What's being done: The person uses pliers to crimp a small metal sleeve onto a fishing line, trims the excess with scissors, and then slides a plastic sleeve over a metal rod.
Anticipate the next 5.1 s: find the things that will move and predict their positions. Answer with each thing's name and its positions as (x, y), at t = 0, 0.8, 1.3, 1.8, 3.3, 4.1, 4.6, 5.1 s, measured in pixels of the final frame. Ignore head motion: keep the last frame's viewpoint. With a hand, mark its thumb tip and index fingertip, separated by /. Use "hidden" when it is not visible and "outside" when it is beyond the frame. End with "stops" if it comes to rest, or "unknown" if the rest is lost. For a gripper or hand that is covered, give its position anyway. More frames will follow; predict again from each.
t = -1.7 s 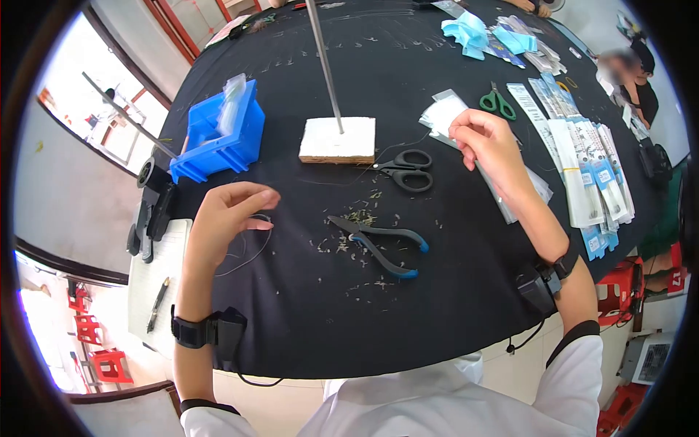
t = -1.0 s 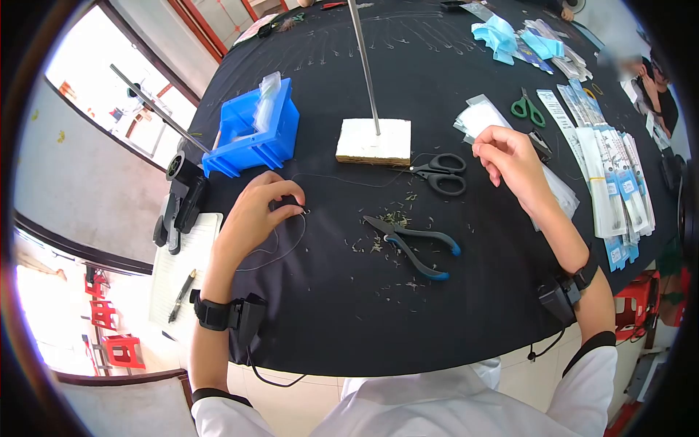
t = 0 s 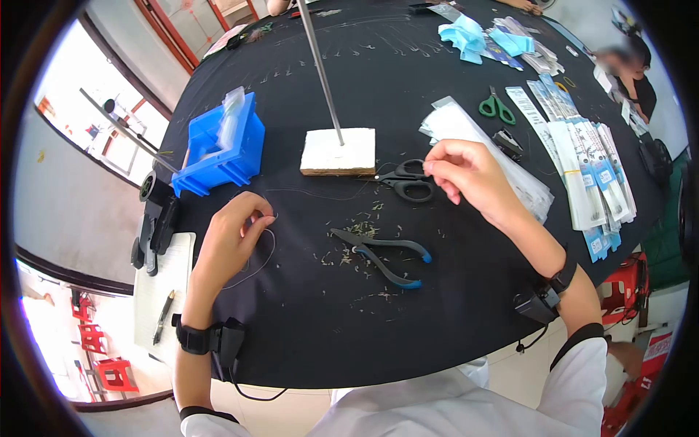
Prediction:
thin fishing line rig with hooks: (352, 196) (378, 255) (378, 254) (374, 251) (310, 67) (329, 77) (327, 67) (337, 73)
left hand: (269, 220)/(268, 216) (365, 254)/(371, 246) (363, 254)/(361, 241) (367, 256)/(355, 220) (310, 179)/(321, 176) (329, 178)/(347, 170) (336, 178)/(352, 174) (342, 158)/(351, 160)
right hand: (428, 167)/(428, 174) (386, 258)/(384, 267) (389, 252)/(387, 267) (388, 253)/(380, 246) outside (318, 22)/(326, 30) (354, 136)/(343, 143) (362, 140)/(359, 147)

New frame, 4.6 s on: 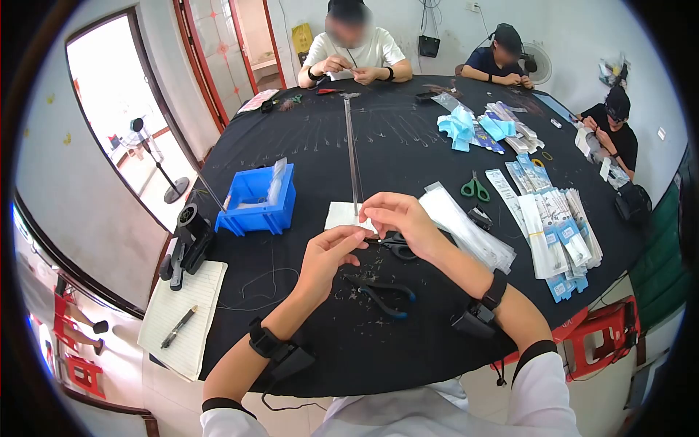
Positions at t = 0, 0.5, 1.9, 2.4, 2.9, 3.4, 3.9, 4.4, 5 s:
clear plastic sleeve: hidden hidden hidden (274, 182) (306, 177) (331, 183) (350, 219) (312, 87) (318, 99)
left hand: (357, 234)/(366, 233) (360, 222)/(366, 225) (276, 148)/(269, 148) (270, 180)/(268, 177) (278, 145)/(287, 152) (313, 164)/(317, 170) (357, 229)/(359, 234) (332, 85)/(332, 101) (330, 90)/(333, 103)

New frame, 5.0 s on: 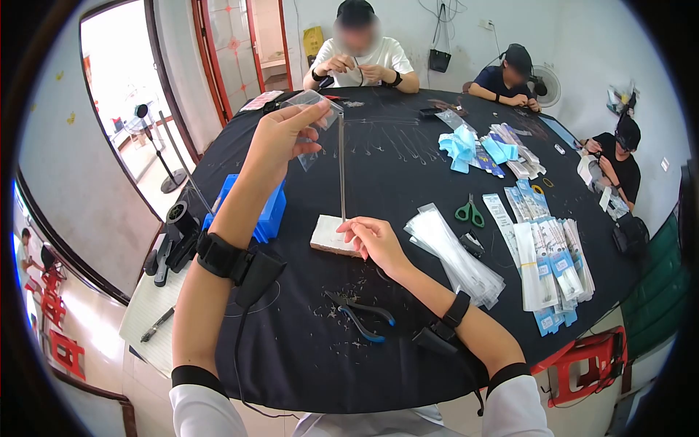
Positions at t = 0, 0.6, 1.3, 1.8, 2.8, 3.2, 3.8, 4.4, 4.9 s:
clear plastic sleeve: (311, 110) (333, 102) (347, 139) (348, 144) (349, 152) (347, 155) (346, 160) stops
thin fishing line rig with hooks: (345, 175) (346, 176) (355, 164) (356, 161) (355, 162) (354, 164) (354, 170) (352, 168) (347, 168)
left hand: (324, 102)/(327, 116) (347, 124)/(348, 126) (359, 182)/(360, 178) (359, 198)/(359, 193) (355, 208)/(356, 206) (355, 209)/(356, 206) (358, 212)/(357, 210) stops
right hand: (354, 225)/(339, 232) (357, 221)/(344, 230) (364, 212)/(354, 225) (364, 212)/(354, 223) (365, 214)/(355, 226) (365, 213)/(356, 227) (367, 221)/(362, 227) (367, 139)/(372, 130) (348, 118)/(353, 115)

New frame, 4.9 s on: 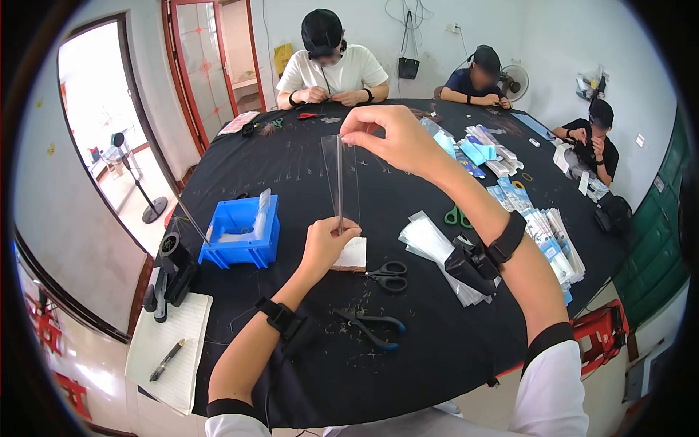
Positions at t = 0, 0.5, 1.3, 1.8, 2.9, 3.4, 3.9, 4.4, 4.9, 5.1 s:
clear plastic sleeve: (342, 184) (343, 181) (435, 228) (478, 251) hidden hidden hidden hidden hidden hidden
thin fishing line rig with metal crimp: hidden hidden hidden hidden hidden (382, 160) (381, 159) (379, 160) (337, 307) (333, 311)
left hand: (356, 232)/(354, 229) (355, 231)/(353, 229) (408, 97)/(407, 88) (416, 246)/(409, 197) (320, 308)/(329, 307) (319, 308)/(327, 304) unknown
right hand: (347, 140)/(350, 137) (347, 136)/(349, 133) (587, 38)/(566, 22) (488, 269)/(488, 267) (386, 197)/(395, 202) (390, 169)/(396, 170) (387, 165)/(392, 167) (380, 158)/(384, 162) (343, 305)/(343, 304) (336, 310)/(337, 309)

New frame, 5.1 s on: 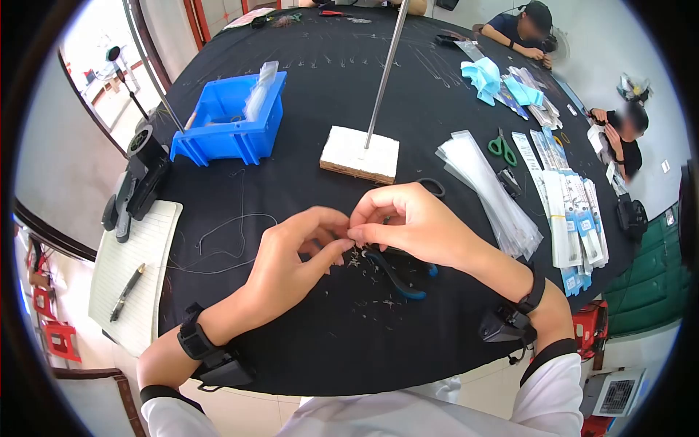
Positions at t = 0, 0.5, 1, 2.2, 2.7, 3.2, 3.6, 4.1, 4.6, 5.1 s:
thin fishing line rig with metal crimp: (349, 237) (341, 231) (341, 235) (346, 209) (328, 221) (348, 205) (337, 249) (334, 265) (429, 189) (399, 200)
left hand: (346, 245)/(348, 224) (330, 234)/(337, 231) (322, 232)/(329, 229) (232, 108)/(306, 79) (228, 83)/(289, 56) (247, 31)/outside (254, 3)/outside (304, 47)/(359, 60) (371, 238)/(379, 272) (355, 268)/(353, 289)
right hand: (356, 236)/(356, 234) (356, 232)/(345, 224) (353, 237)/(351, 235) (388, 229)/(397, 226) (386, 291)/(390, 286) (386, 245)/(394, 248) (387, 255)/(395, 257) (388, 343)/(392, 341) (500, 143)/(504, 152) (455, 151)/(461, 160)

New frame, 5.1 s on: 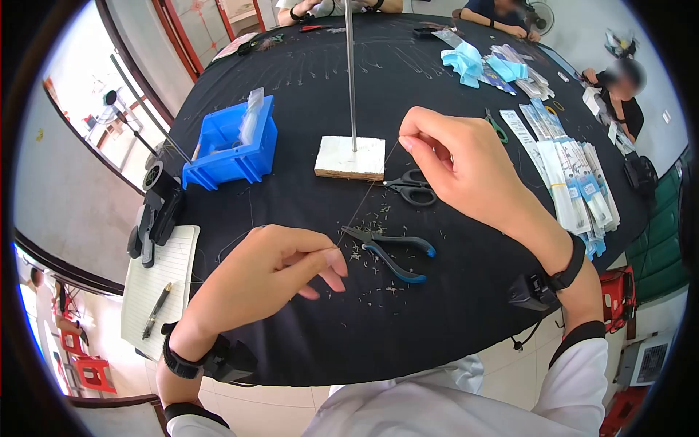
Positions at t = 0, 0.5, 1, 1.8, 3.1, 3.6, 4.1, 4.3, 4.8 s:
black pliers with blue-tipped handles: (384, 247) (384, 247) (384, 247) (384, 247) (398, 208) (388, 191) (382, 206) (394, 192) (390, 194)
thin fishing line rig with metal crimp: (368, 190) (353, 181) (353, 260) (380, 225) (340, 186) (369, 215) (367, 215) (346, 194) (339, 189)
left hand: (337, 252)/(342, 273) (274, 172)/(313, 203) (330, 191)/(360, 193) (373, 231)/(383, 243) (332, 194)/(347, 201) (357, 227)/(362, 214) (359, 230)/(360, 217) (341, 208)/(350, 211) (332, 198)/(346, 206)
right hand: (414, 138)/(422, 145) (394, 192)/(400, 196) (389, 285)/(383, 275) (399, 227)/(402, 219) (392, 230)/(407, 225) (376, 212)/(382, 204) (377, 217)/(382, 212) (396, 203)/(388, 197) (406, 212)/(390, 186)

